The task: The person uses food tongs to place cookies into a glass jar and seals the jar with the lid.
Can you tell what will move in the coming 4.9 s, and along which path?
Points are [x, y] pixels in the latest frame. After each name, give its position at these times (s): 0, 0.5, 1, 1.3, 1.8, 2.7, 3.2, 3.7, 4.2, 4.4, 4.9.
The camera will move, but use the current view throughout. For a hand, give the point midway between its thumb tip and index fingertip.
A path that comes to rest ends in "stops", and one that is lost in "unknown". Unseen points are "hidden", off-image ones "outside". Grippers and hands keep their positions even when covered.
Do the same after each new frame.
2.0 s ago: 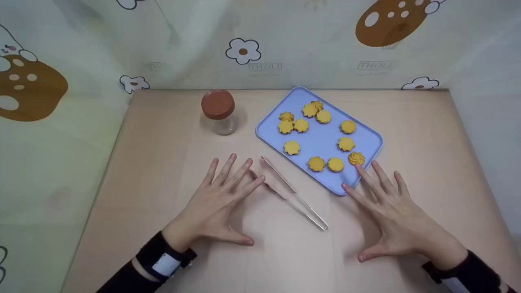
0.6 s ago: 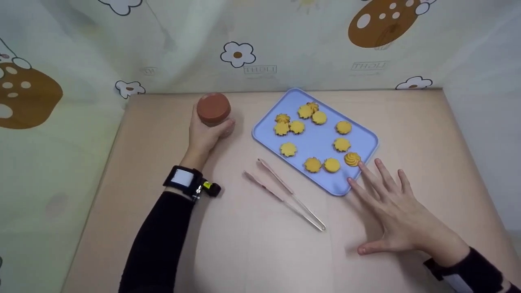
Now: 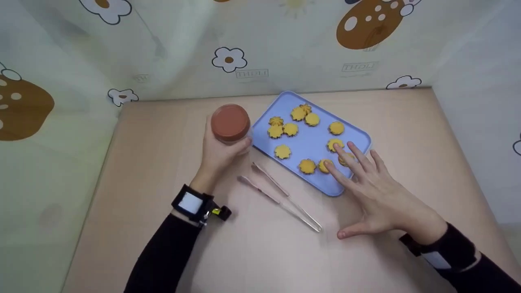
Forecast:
clear glass jar: [231, 135] [273, 164] [274, 168] [274, 171] [273, 172] [278, 182] [282, 188] [276, 175] [279, 176] [281, 178] [286, 172]
brown jar lid: [230, 123] [276, 154] [287, 162] [295, 166] [293, 165] [295, 178] [303, 184] [300, 169] [301, 171] [307, 175] [378, 119]
left hand: [236, 125] [278, 155] [284, 163] [287, 168] [286, 168] [290, 181] [296, 188] [288, 170] [292, 174] [294, 179] [292, 175]
right hand: [329, 201] [312, 153] [292, 152] [289, 155] [285, 159] [278, 177] [281, 188] [288, 160] [286, 172] [293, 177] [367, 118]

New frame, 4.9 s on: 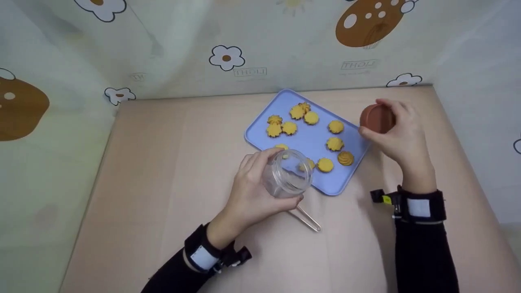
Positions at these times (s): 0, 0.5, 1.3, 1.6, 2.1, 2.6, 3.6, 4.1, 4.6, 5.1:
clear glass jar: [284, 174] [286, 175] [280, 168] [272, 162] [266, 155] [264, 157] [259, 162] [263, 179] [270, 183] [270, 184]
brown jar lid: [378, 120] [393, 136] [393, 141] stops
pink-tipped food tongs: [299, 213] [299, 213] [299, 213] [299, 213] [277, 204] [279, 198] [299, 171] [326, 147] [336, 156] [331, 143]
left hand: [290, 176] [290, 177] [282, 168] [274, 161] [264, 155] unknown
right hand: [366, 118] [387, 131] [382, 125] [338, 132] [271, 184] [265, 187] [288, 164] [329, 142] [337, 153] [330, 140]

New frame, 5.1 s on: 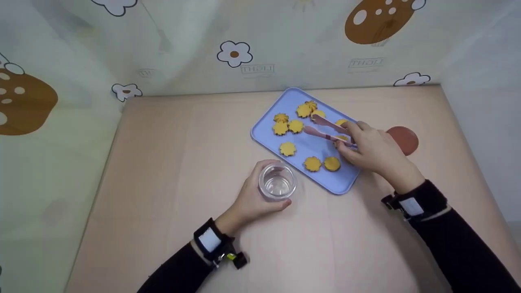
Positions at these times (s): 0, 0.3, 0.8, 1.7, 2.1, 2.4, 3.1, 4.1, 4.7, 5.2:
pink-tipped food tongs: [343, 137] [338, 133] [327, 128] [328, 134] [338, 125] [346, 133] [321, 168] [320, 173] [326, 165] [376, 124]
yellow flower-shaped cookie: [296, 126] [296, 126] [296, 126] [296, 130] [302, 116] [303, 127] hidden hidden [272, 187] [272, 187]
right hand: [337, 138] [332, 134] [320, 131] [319, 138] [331, 131] [340, 140] [317, 176] [314, 179] [320, 172] [366, 128]

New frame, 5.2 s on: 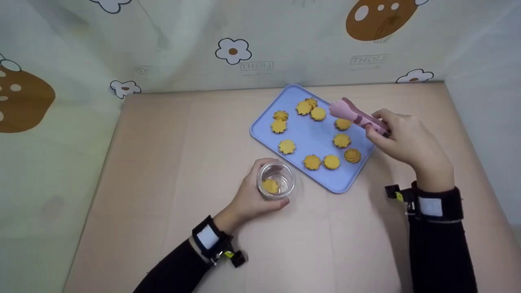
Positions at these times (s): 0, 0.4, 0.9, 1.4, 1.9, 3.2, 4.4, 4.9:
pink-tipped food tongs: [375, 125] [383, 127] [380, 131] [375, 133] [374, 134] [348, 141] [315, 174] [314, 175]
golden scalloped cookie: [343, 124] [343, 124] [343, 124] [343, 124] [339, 126] [302, 136] hidden hidden
right hand: [366, 127] [374, 129] [371, 134] [367, 136] [366, 138] [343, 147] [312, 178] [310, 179]

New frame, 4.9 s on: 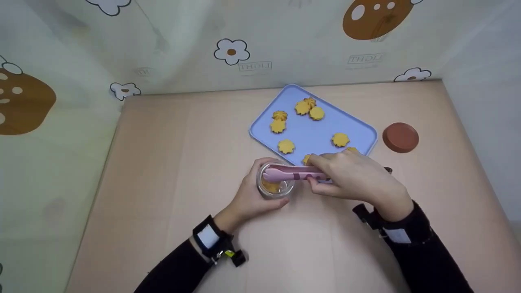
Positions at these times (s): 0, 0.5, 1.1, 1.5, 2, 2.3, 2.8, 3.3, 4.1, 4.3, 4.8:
pink-tipped food tongs: [313, 173] [319, 170] [346, 147] [356, 128] [373, 133] [377, 141] [373, 146] [367, 142] [359, 136] [354, 138] [334, 153]
yellow flower-shaped cookie: [340, 140] [340, 140] [340, 140] [340, 140] [340, 140] [340, 140] [337, 142] [330, 140] [316, 129] [310, 130] [287, 149]
right hand: [309, 177] [314, 174] [341, 152] [349, 131] [367, 138] [372, 146] [367, 151] [363, 148] [356, 142] [350, 144] [329, 160]

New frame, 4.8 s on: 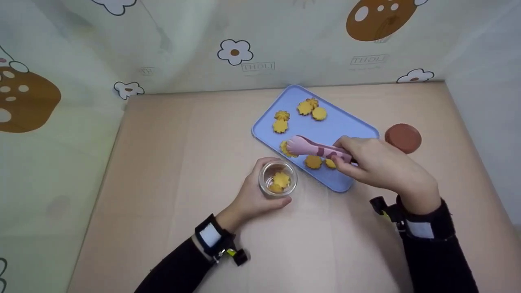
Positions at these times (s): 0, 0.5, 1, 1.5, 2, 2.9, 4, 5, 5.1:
pink-tipped food tongs: [336, 153] [324, 170] [320, 176] [318, 179] [328, 172] [356, 153] [352, 157] [346, 163] [346, 163]
yellow flower-shaped cookie: [290, 149] [278, 171] [275, 178] [278, 179] stops
right hand: [332, 161] [325, 178] [321, 182] [318, 184] [325, 178] [351, 161] [348, 163] [341, 171] [342, 170]

